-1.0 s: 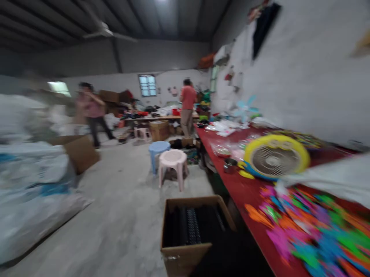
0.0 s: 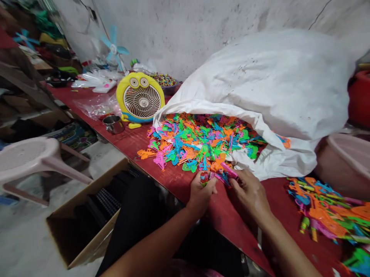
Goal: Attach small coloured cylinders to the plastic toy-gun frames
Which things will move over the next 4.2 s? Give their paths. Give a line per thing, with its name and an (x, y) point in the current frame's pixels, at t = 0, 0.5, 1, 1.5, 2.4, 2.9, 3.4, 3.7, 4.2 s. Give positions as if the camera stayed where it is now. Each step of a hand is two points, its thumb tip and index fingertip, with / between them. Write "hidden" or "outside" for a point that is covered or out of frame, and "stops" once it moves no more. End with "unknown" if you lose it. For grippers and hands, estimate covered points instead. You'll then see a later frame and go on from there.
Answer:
handful of small coloured cylinders: (205, 178) (209, 180) (215, 185) (227, 192) (228, 195) (233, 200) (209, 184) (204, 179) (212, 184)
pink and orange toy-gun frames: (224, 172) (227, 184) (252, 196) (248, 201) (255, 196) (256, 193) (298, 200) (328, 204) hidden
pink and blue toy-gun frames: hidden hidden (224, 177) (224, 177) (224, 177) (224, 177) (224, 177) (224, 177) (233, 195)
left hand: (217, 177)/(212, 179) (223, 183)/(217, 181) (231, 190)/(226, 189) (241, 197)/(236, 195) (242, 201)/(237, 201) (244, 205)/(242, 201) (218, 182)/(215, 177) (216, 179)/(211, 178) (224, 186)/(221, 182)
right hand: (232, 179)/(227, 173) (226, 195)/(228, 195) (254, 196)/(256, 194) (244, 209)/(241, 209) (247, 202)/(244, 211) (250, 199)/(246, 214) (325, 193)/(328, 183) (230, 187)/(229, 187) (246, 202)/(244, 200)

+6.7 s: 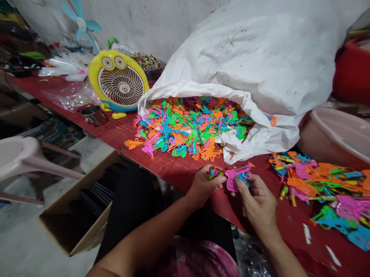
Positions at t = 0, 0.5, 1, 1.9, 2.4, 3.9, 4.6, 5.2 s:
handful of small coloured cylinders: (214, 174) (213, 175) (218, 177) (219, 179) (202, 165) (211, 169) (220, 176) (219, 175)
pink and blue toy-gun frames: (238, 177) (236, 177) (241, 179) (247, 182) outside stops
orange toy-gun frame: (210, 152) (210, 152) (210, 152) (210, 152) (210, 152) (230, 189) (244, 177) (240, 178)
left hand: (227, 178)/(223, 177) (227, 178)/(220, 180) (229, 181)/(224, 182) (227, 179)/(228, 179) (212, 162)/(211, 163) (220, 169)/(220, 169) (230, 179)/(225, 174) (227, 179)/(224, 175)

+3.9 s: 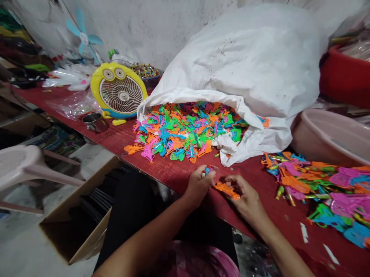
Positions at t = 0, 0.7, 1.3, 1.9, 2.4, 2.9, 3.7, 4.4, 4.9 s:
handful of small coloured cylinders: (208, 171) (216, 177) (216, 177) (217, 179) (216, 176) (202, 164) (211, 169) (216, 174) (218, 174)
orange toy-gun frame: (227, 189) (238, 177) (235, 178) (235, 178) (260, 173) hidden hidden hidden hidden
orange and pink toy-gun frames: hidden hidden hidden hidden hidden hidden (227, 163) (239, 170) (235, 171)
left hand: (216, 171)/(217, 170) (226, 180)/(222, 175) (224, 180)/(221, 176) (224, 182)/(223, 178) (223, 176)/(224, 174) (210, 162)/(209, 164) (218, 170)/(218, 169) (223, 175)/(226, 173) (223, 176)/(228, 178)
right hand: (225, 188)/(224, 182) (234, 181)/(231, 181) (232, 184)/(231, 189) (233, 182)/(232, 188) (261, 173)/(261, 181) unknown

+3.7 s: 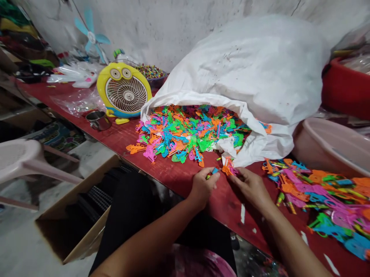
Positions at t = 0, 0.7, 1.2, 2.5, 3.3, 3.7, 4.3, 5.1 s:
handful of small coloured cylinders: (213, 173) (218, 178) (220, 178) (208, 175) (203, 171) (202, 171) (215, 176) (222, 185)
orange and pink toy-gun frames: (229, 168) (241, 175) (237, 176) hidden hidden hidden hidden hidden
green toy-gun frame: hidden hidden hidden hidden (218, 157) (215, 167) (238, 180) (236, 186)
left hand: (220, 174)/(220, 173) (225, 180)/(228, 177) (225, 181)/(229, 183) (214, 176)/(214, 165) (211, 168)/(211, 166) (214, 168)/(211, 174) (224, 179)/(226, 180) (228, 188)/(229, 195)
right hand: (231, 175)/(230, 174) (238, 181)/(238, 181) (235, 183)/(234, 182) unknown

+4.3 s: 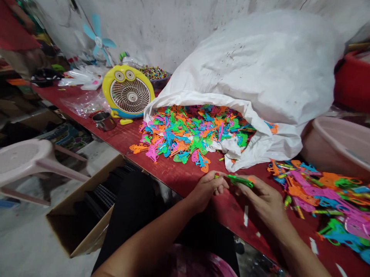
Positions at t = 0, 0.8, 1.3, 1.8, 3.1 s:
handful of small coloured cylinders: (217, 177) (223, 186) hidden hidden hidden
green toy-gun frame: (240, 181) (237, 187) (279, 183) (354, 185) hidden
large white sack of toy-gun frames: (249, 83) (249, 83) (249, 83) (249, 83) (260, 81)
left hand: (226, 179)/(228, 181) (230, 190)/(231, 196) (226, 191)/(231, 180) (207, 171)/(206, 167) (228, 155)/(230, 154)
right hand: (239, 186)/(234, 180) (238, 192)/(238, 199) (278, 184)/(273, 186) (263, 172)/(260, 163) (265, 181)/(264, 184)

